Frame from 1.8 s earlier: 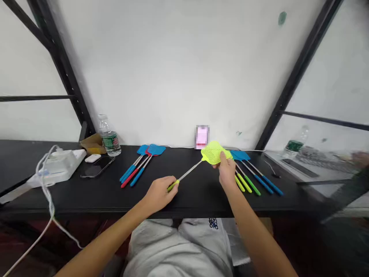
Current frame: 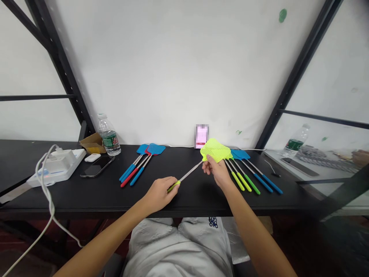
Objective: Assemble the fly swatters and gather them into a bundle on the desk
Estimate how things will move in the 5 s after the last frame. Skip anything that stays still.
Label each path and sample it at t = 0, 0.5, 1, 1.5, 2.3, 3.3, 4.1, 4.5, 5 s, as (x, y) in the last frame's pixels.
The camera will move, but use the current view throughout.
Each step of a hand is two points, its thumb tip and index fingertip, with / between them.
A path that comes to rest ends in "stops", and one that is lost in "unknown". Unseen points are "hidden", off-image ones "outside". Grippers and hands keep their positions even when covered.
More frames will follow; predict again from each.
neon yellow fly swatter: (197, 165) (196, 165) (196, 165) (198, 166) (197, 165) (228, 160) (245, 165) (244, 167) (242, 165)
right hand: (208, 155)/(206, 165) (207, 156)/(205, 165) (204, 157)/(203, 166) (195, 163)/(195, 175) (191, 168)/(191, 175) (223, 150)/(225, 159) (243, 160)/(243, 162) (241, 163)/(241, 162) (243, 165)/(243, 164)

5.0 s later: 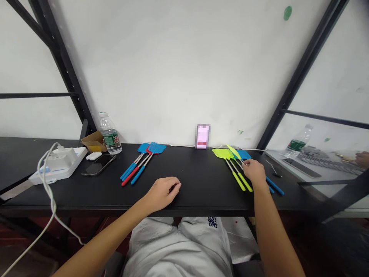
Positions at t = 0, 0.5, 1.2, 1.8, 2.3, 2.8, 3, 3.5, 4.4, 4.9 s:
blue fly swatter: (146, 161) (146, 161) (146, 161) (146, 161) (148, 160) (154, 162) (153, 163) (157, 161) (195, 169) (197, 170)
left hand: (180, 184)/(179, 190) (180, 184)/(179, 190) (179, 185)/(179, 190) (179, 184)/(179, 190) (150, 169)/(145, 164) (147, 171)/(145, 172) (148, 172)/(145, 174) (151, 171)/(147, 173) (175, 184)/(175, 186) (176, 184)/(175, 187)
right hand: (244, 165)/(244, 164) (243, 169)/(244, 165) (245, 172)/(250, 172) (242, 169)/(244, 169) (246, 162)/(247, 167) (246, 162)/(246, 168) (245, 162)/(246, 169) (245, 161)/(244, 166) (191, 170)/(194, 180) (186, 171)/(187, 184)

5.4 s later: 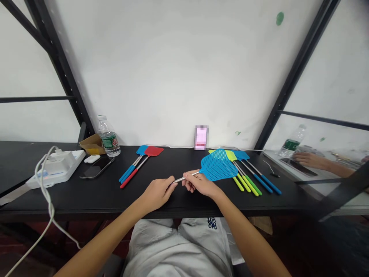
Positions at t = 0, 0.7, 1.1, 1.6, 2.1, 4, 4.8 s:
blue fly swatter: (196, 174) (195, 167) (193, 166) (191, 167) (189, 170) stops
left hand: (176, 184)/(172, 189) (174, 181)/(169, 188) (173, 180)/(168, 187) (173, 180)/(173, 180) (192, 170)/(193, 172) stops
right hand: (184, 173)/(184, 187) (199, 158)/(197, 170) (198, 159)/(198, 170) (194, 161)/(194, 173) (195, 162)/(199, 172) (209, 157)/(207, 167) (201, 161)/(200, 163)

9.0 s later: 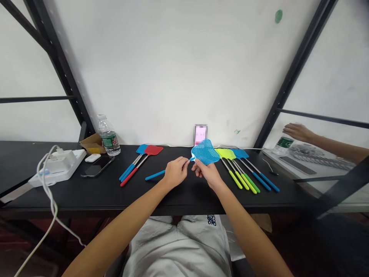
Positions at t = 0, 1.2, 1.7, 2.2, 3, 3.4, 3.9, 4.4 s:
blue fly swatter: (184, 163) (185, 164) (195, 160) (207, 158) (211, 157) (215, 157) (217, 157) (218, 158)
left hand: (188, 162)/(189, 165) (189, 162)/(190, 164) (190, 165)/(188, 164) (193, 168)/(188, 174) (195, 168)/(190, 173) (196, 167)/(190, 172) (194, 167)/(190, 172) (189, 164)/(187, 167)
right hand: (195, 159)/(195, 167) (195, 159)/(194, 166) (204, 155)/(204, 161) (214, 151)/(210, 160) (205, 153)/(203, 161) (211, 152)/(208, 159) (214, 151)/(210, 158) (216, 151)/(211, 157)

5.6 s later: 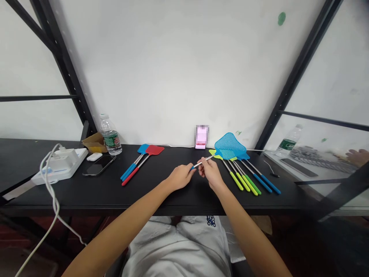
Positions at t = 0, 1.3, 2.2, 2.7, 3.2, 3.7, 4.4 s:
blue fly swatter: (209, 158) (209, 158) (205, 161) (203, 161) (202, 162) stops
left hand: (194, 170)/(193, 172) (195, 169)/(192, 173) (184, 172)/(180, 177) (178, 174)/(173, 180) (177, 174)/(173, 179) (172, 175)/(169, 180) (171, 175)/(168, 181)
right hand: (201, 156)/(198, 163) (211, 152)/(207, 159) (213, 151)/(209, 158) (215, 150)/(211, 157) (213, 151)/(212, 156) (230, 149)/(232, 153) (222, 152)/(223, 154)

